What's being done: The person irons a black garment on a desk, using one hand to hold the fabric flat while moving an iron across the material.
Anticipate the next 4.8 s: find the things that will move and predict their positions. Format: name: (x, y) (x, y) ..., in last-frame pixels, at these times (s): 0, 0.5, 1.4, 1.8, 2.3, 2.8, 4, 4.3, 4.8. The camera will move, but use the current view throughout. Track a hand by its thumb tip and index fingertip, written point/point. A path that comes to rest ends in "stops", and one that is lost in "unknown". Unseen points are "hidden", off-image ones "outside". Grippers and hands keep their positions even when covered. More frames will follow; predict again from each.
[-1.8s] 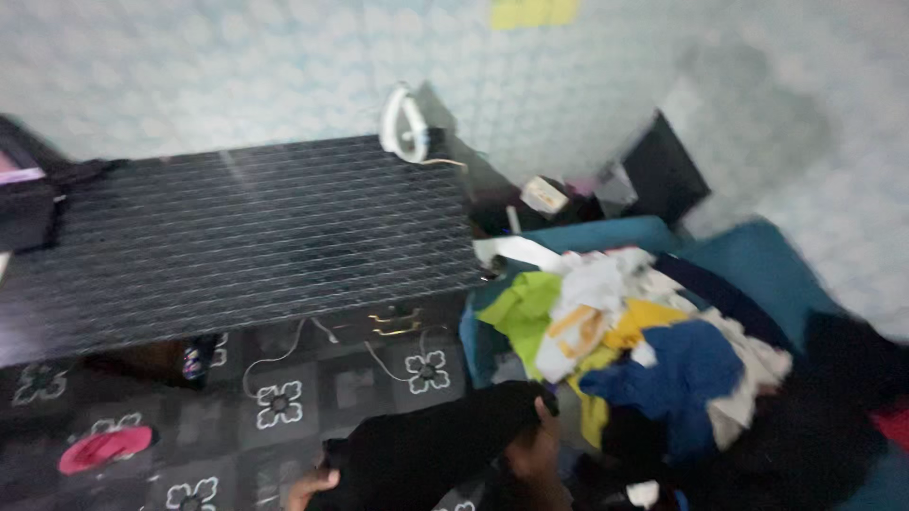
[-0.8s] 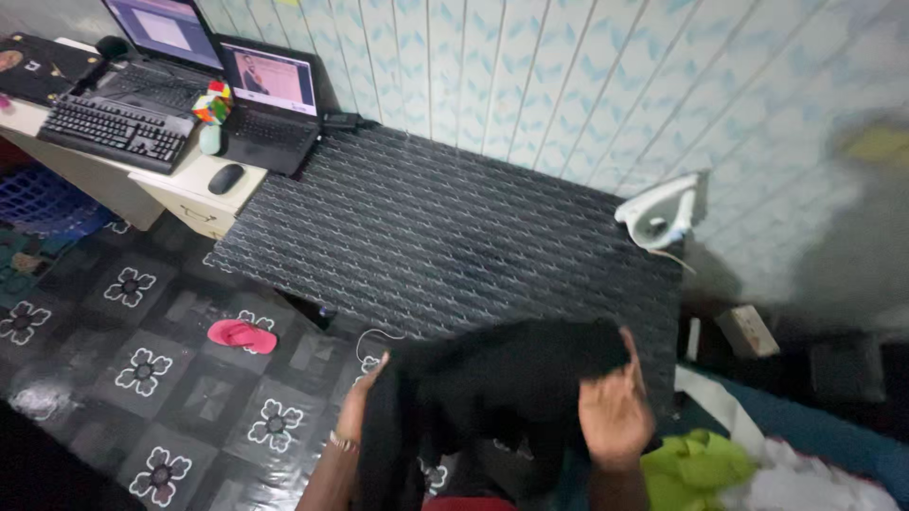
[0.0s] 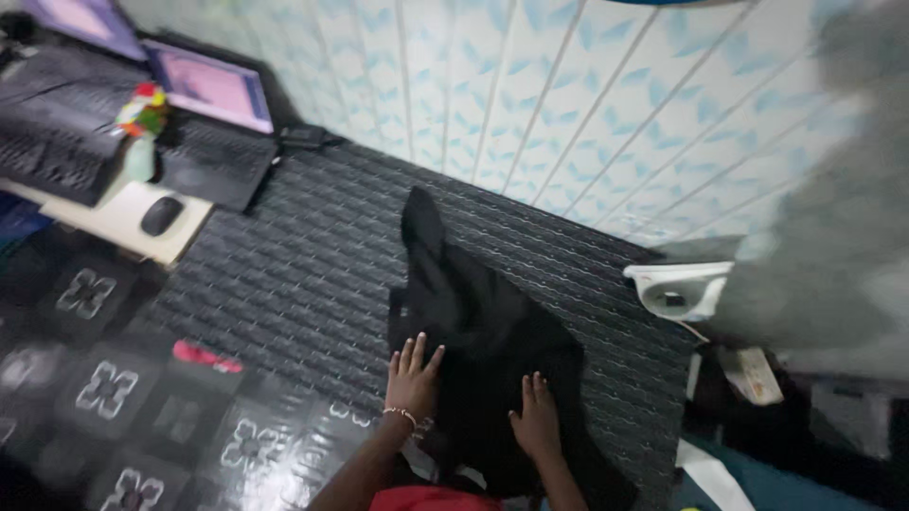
black short-sleeved hoodie: (490, 355) (519, 372) (442, 343) (453, 354) (435, 309) (456, 330) (417, 361) (430, 363) (438, 340)
left hand: (433, 375)/(437, 344) (428, 335)/(432, 335) (359, 352)/(342, 304) (355, 359)/(354, 350) (387, 432)/(396, 418) (376, 428)/(371, 431) (289, 368)/(279, 373) (395, 337)/(383, 307) (429, 295)/(418, 263)
right hand: (512, 411)/(528, 376) (565, 459)/(601, 463) (438, 382)/(441, 365) (489, 393)/(504, 378) (478, 312)/(466, 292) (513, 358)/(519, 327) (484, 365)/(499, 334) (493, 348)/(514, 329) (533, 317)/(568, 307)

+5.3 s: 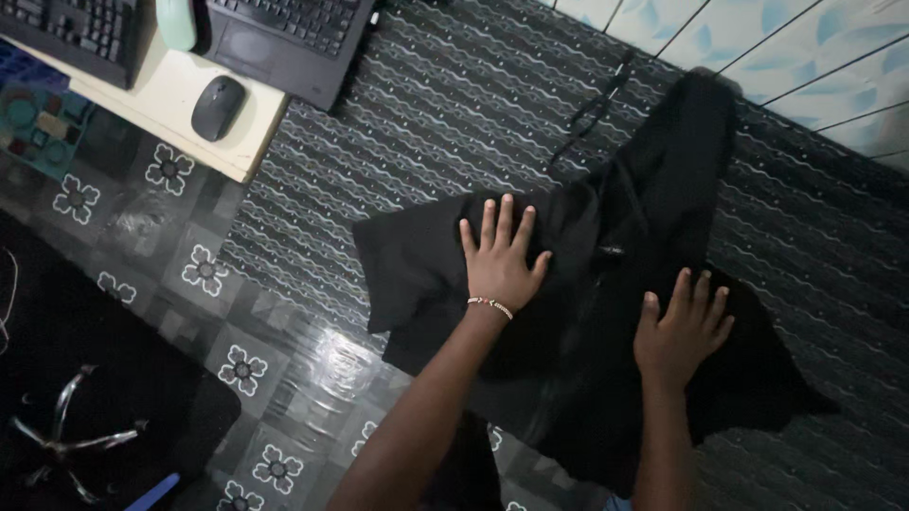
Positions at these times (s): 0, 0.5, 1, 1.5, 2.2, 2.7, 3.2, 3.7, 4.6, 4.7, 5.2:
black short-sleeved hoodie: (582, 326) (583, 322) (577, 324) (570, 332) (560, 331) (559, 330) (561, 323) (571, 311) (591, 266) (573, 279) (586, 293)
left hand: (545, 255)/(527, 207) (488, 247)/(476, 207) (488, 250)/(471, 205) (486, 252)/(471, 208) (485, 251)/(470, 209) (485, 248)/(471, 207) (490, 252)/(475, 209) (529, 245)/(523, 201) (545, 181)/(550, 131) (501, 201)/(502, 154) (476, 269)/(471, 226)
right hand: (650, 294)/(689, 274) (709, 322)/(715, 308) (722, 395)/(738, 390) (743, 417)/(775, 442) (754, 447)/(755, 457) (677, 366)/(727, 361) (677, 358)/(729, 355) (642, 306)/(692, 286) (679, 249)/(728, 222) (696, 265)/(727, 242) (701, 346)/(737, 326)

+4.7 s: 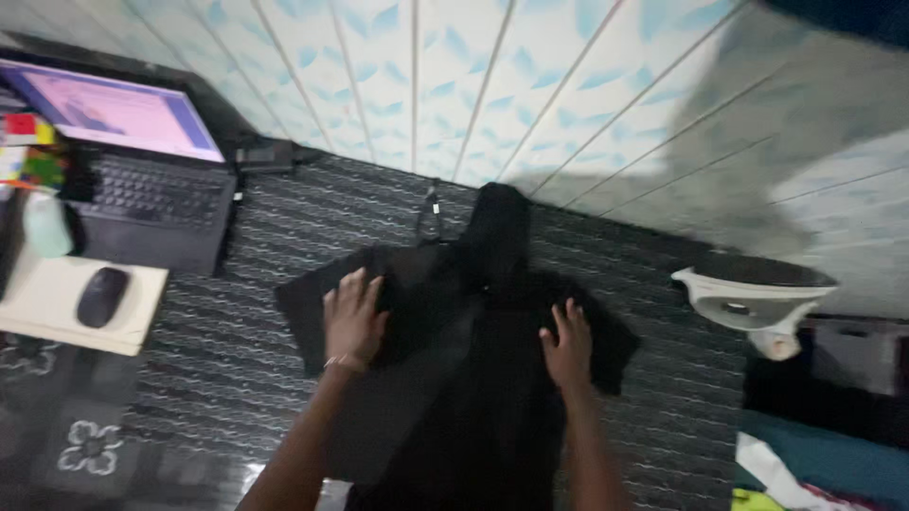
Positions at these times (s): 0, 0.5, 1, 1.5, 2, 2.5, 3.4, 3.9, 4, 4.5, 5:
left hand: (382, 314)/(375, 279) (377, 377)/(365, 341) (472, 384)/(460, 343) (471, 297)/(454, 283) (450, 250)/(445, 253) (459, 197)/(462, 193) (526, 408)/(541, 359) (523, 393)/(550, 353) (525, 405)/(540, 357) (526, 404)/(542, 356) (529, 388)/(536, 356)
right hand: (543, 326)/(559, 302) (575, 388)/(593, 363) (608, 355)/(616, 343) (519, 351)/(516, 342) (482, 270)/(489, 256) (501, 267)/(505, 246) (639, 386)/(657, 380) (600, 422)/(607, 430) (595, 425)/(605, 434) (608, 425)/(618, 412) (732, 317)/(781, 312)

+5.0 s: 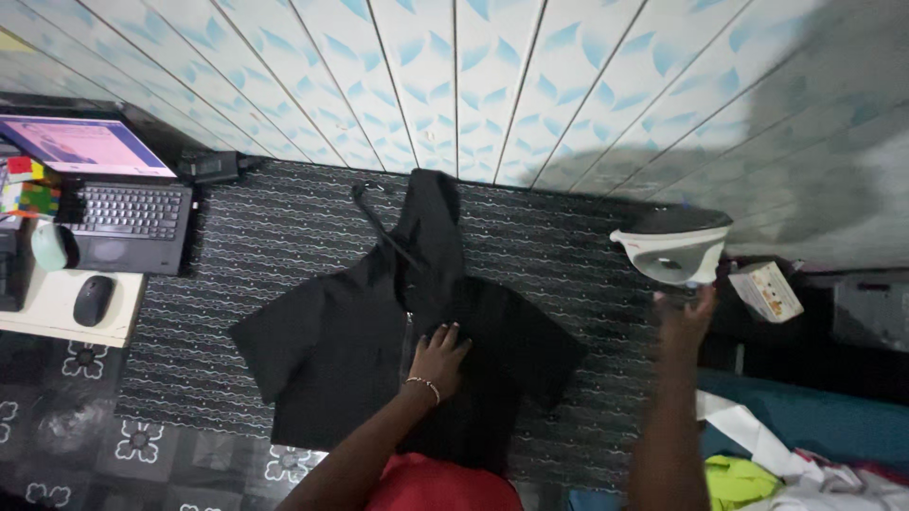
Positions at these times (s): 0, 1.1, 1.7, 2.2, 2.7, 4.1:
white electric iron: (673, 250) (540, 349) (511, 329) (557, 366) (575, 374) (445, 386)
left hand: (459, 371)/(468, 340) (453, 330)/(453, 277) (452, 333)/(454, 276) (454, 332)/(455, 275) (435, 300)/(447, 265) (427, 294)/(439, 263)
right hand: (662, 285)/(714, 275) (539, 348)/(559, 338) (509, 329)/(527, 311) (558, 366)/(577, 353) (577, 369)/(601, 354) (446, 383)/(467, 368)

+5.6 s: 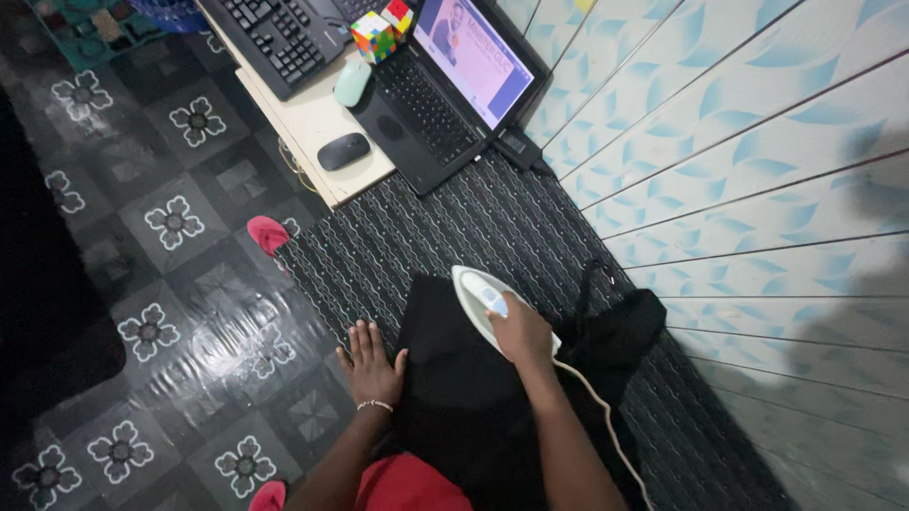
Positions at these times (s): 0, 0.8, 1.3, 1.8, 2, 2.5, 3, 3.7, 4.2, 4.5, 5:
black short-sleeved hoodie: (497, 405) (497, 405) (497, 405) (497, 405) (497, 405) (497, 405) (497, 405) (497, 405) (504, 425) (520, 416) (544, 390)
white electric iron: (497, 312) (565, 351) (540, 395) (569, 396) (593, 419) (655, 497) outside outside stops
left hand: (404, 351)/(370, 325) (408, 349)/(377, 324) (493, 330)/(496, 296) (494, 329)/(495, 296) (495, 328)/(496, 295) (491, 326)/(493, 293) (484, 325)/(489, 292) (477, 334)/(494, 306) (505, 380)/(514, 341) (536, 355)/(547, 317) (577, 319)/(587, 281)
right hand: (489, 314)/(505, 298) (542, 351)/(559, 337) (513, 398)/(537, 381) (536, 397)/(562, 378) (554, 421)/(579, 404) (631, 499)/(651, 495) outside outside (585, 481)/(609, 472) (609, 457)/(637, 449) (650, 422)/(679, 416)

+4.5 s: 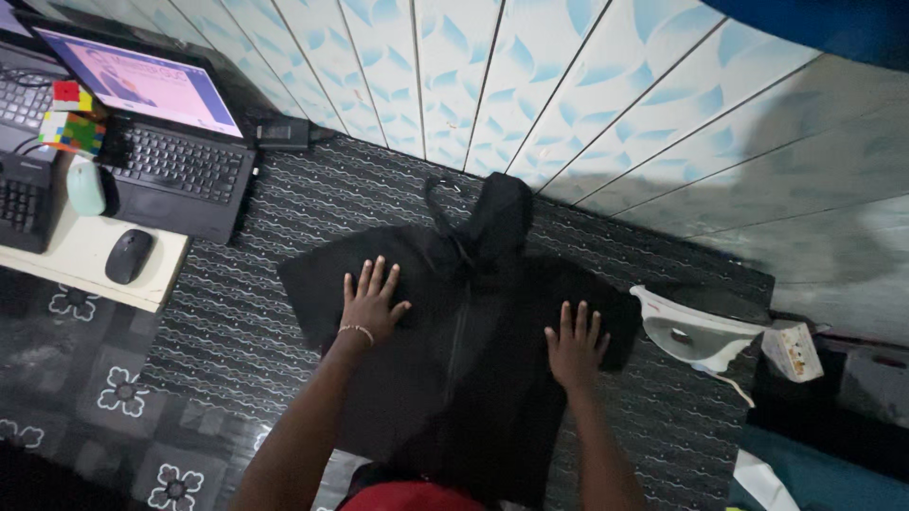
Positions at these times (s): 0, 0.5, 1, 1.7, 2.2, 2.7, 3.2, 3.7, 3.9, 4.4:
black short-sleeved hoodie: (457, 355) (461, 318) (454, 316) (446, 328) stops
white electric iron: (693, 332) (693, 332) (693, 332) (693, 332) (693, 332) (693, 332) (685, 314) (537, 395) (495, 369) (489, 337)
left hand: (408, 304)/(394, 264) (420, 246)/(405, 208) (425, 353)/(420, 320) (419, 377)/(406, 326) (427, 393)/(425, 353) (461, 385)/(451, 347) (469, 399)/(450, 353) stops
right hand: (546, 331)/(567, 305) (557, 277)/(579, 252) (469, 351)/(486, 321) (528, 413)/(549, 389) (523, 439)/(537, 409) (597, 384)/(594, 390) (674, 322)/(685, 316) (541, 377)/(547, 337) (499, 348)/(506, 309) (498, 311)/(504, 277)

